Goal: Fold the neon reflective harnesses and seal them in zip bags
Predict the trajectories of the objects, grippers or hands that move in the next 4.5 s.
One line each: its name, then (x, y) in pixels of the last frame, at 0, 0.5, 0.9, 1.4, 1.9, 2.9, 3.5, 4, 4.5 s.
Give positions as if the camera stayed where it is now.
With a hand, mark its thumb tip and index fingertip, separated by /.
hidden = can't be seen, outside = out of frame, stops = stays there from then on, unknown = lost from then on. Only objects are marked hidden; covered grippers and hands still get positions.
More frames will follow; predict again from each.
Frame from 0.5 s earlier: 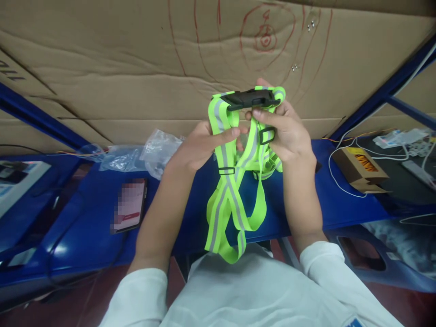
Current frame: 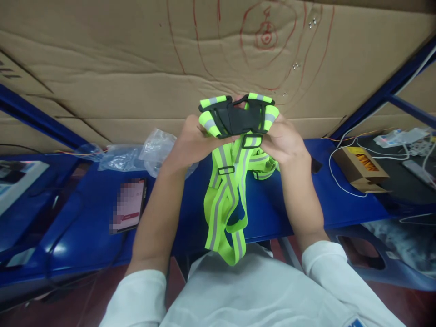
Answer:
neon reflective harness: (234, 163) (227, 165) (232, 173) (233, 168) (232, 146) (232, 147) (231, 140) (231, 136) (231, 126)
left hand: (243, 138)/(232, 108) (242, 138)/(234, 109) (246, 147)/(239, 129) (250, 144)/(248, 131) (234, 129)/(233, 117) (228, 126)/(232, 111) (231, 115)/(227, 107) (215, 95)/(231, 103) (236, 144)/(215, 84)
right hand: (247, 121)/(245, 112) (232, 136)/(231, 82) (238, 146)/(234, 128) (247, 122)/(229, 117) (237, 124)/(231, 90) (252, 132)/(234, 108) (233, 124)/(234, 106) (235, 120)/(230, 108) (234, 127)/(232, 106)

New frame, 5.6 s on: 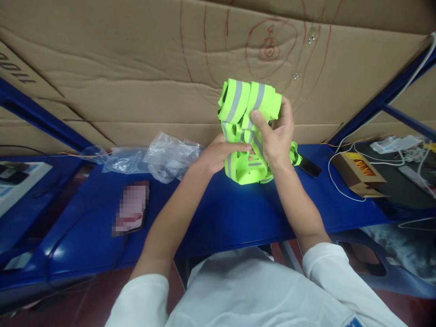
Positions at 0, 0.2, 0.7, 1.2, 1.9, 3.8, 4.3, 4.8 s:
neon reflective harness: (248, 118) (243, 134) (235, 133) (242, 130) (239, 131) (256, 123) (257, 124) (255, 141)
clear zip bag: (172, 154) (172, 154) (172, 154) (172, 154) (172, 154) (184, 151) (226, 153) (223, 153)
left hand: (256, 150)/(253, 139) (251, 146)/(251, 139) (237, 139)/(244, 117) (250, 147)/(230, 97) (228, 111)/(241, 116) (179, 125)/(179, 124) (225, 138)/(228, 140) (235, 141)/(240, 143)
right hand: (254, 112)/(259, 91) (245, 131)/(250, 107) (253, 132)/(247, 107) (249, 130)/(244, 110) (249, 139)/(244, 125) (249, 121)/(258, 103) (251, 119)/(258, 107) (248, 138)/(255, 128)

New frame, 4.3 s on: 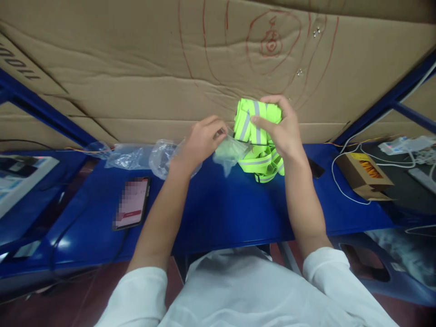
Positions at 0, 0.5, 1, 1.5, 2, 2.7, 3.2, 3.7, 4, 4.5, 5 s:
neon reflective harness: (257, 122) (255, 139) (259, 144) (249, 140) (241, 148) (237, 148) (235, 139) (232, 141) (234, 137) (218, 111) (228, 115)
clear zip bag: (223, 151) (220, 150) (227, 158) (219, 162) (211, 162) (212, 162) (208, 158) (210, 164) (215, 161) (209, 151) (215, 151)
left hand: (224, 135)/(227, 137) (234, 139)/(239, 141) (242, 145)/(245, 140) (237, 157)/(243, 130) (241, 149)/(241, 131) (239, 144)/(240, 142) (233, 127)/(240, 124) (238, 143)/(241, 122) (244, 135)/(242, 117) (221, 113)/(216, 93) (231, 117)/(226, 92)
right hand: (249, 116)/(258, 103) (248, 136)/(255, 125) (252, 142)/(256, 133) (245, 143)/(245, 129) (234, 143)/(240, 132) (235, 146)/(233, 138) (231, 137)/(234, 120) (231, 124)/(235, 116) (251, 107)/(251, 99) (232, 127)/(243, 131) (244, 126)/(252, 111)

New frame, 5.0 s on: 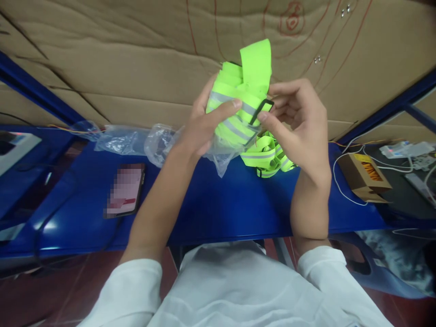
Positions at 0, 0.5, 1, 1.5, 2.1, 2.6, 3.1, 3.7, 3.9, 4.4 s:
neon reflective harness: (240, 100) (243, 114) (251, 117) (237, 131) (227, 149) (217, 170) (217, 150) (195, 157) (216, 153) (233, 164)
clear zip bag: (226, 141) (227, 145) (236, 143) (219, 157) (216, 162) (219, 168) (217, 144) (200, 156) (216, 149) (233, 160)
left hand: (243, 103)/(238, 73) (257, 124)/(249, 85) (266, 130)/(256, 81) (262, 131)/(254, 92) (261, 149)/(261, 99) (252, 158)/(258, 116) (246, 129)/(242, 87) (244, 125)/(244, 130) (223, 93)/(232, 102) (241, 146)/(231, 145)
right hand: (261, 114)/(269, 98) (251, 131)/(271, 131) (264, 110)/(254, 91) (252, 122)/(237, 108) (238, 126)/(239, 135) (236, 151)/(242, 167) (235, 147)/(223, 139) (208, 180)/(215, 174) (220, 155)/(217, 148) (238, 154)/(239, 156)

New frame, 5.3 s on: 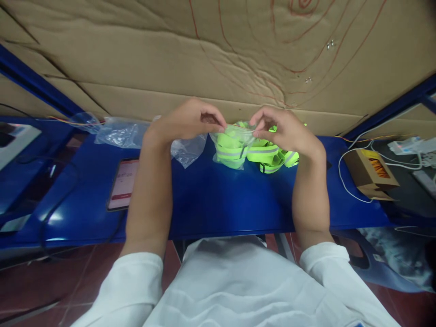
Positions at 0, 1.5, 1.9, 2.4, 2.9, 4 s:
clear zip bag: (232, 146) (232, 150) (236, 149) (239, 148) (241, 146) (231, 140)
clear zip bag: (184, 145) (184, 145) (184, 145) (184, 145) (184, 145) (187, 130)
left hand: (228, 131)/(225, 130) (235, 135)/(235, 137) (237, 134)/(235, 135) (236, 134)/(236, 136) (237, 130)/(238, 131) (184, 113)/(179, 111)
right hand: (250, 135)/(250, 131) (247, 138)/(249, 140) (245, 136)/(246, 137) (242, 136)/(244, 137) (244, 132)/(248, 133) (243, 129)/(246, 131)

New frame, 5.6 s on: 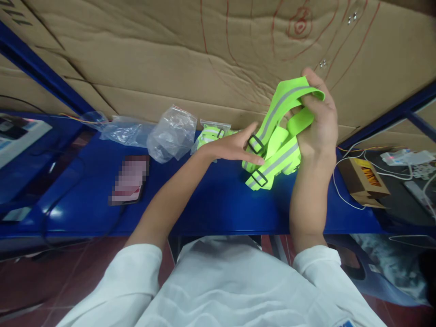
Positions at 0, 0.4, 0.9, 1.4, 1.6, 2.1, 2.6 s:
neon reflective harness: (279, 134) (253, 141) (226, 138) (215, 132) (230, 126) (243, 158) (236, 163)
left hand: (263, 164)/(273, 127) (251, 123)/(250, 105) (216, 74)/(223, 79) (187, 56)/(200, 56) (205, 77)/(204, 77) (251, 142)/(265, 128) (245, 144)/(247, 137)
right hand: (299, 97)/(302, 75) (271, 115)/(279, 95) (250, 152)/(243, 147) (230, 158)/(233, 153) (254, 130)/(256, 135) (251, 143)/(246, 139) (252, 140)/(246, 136)

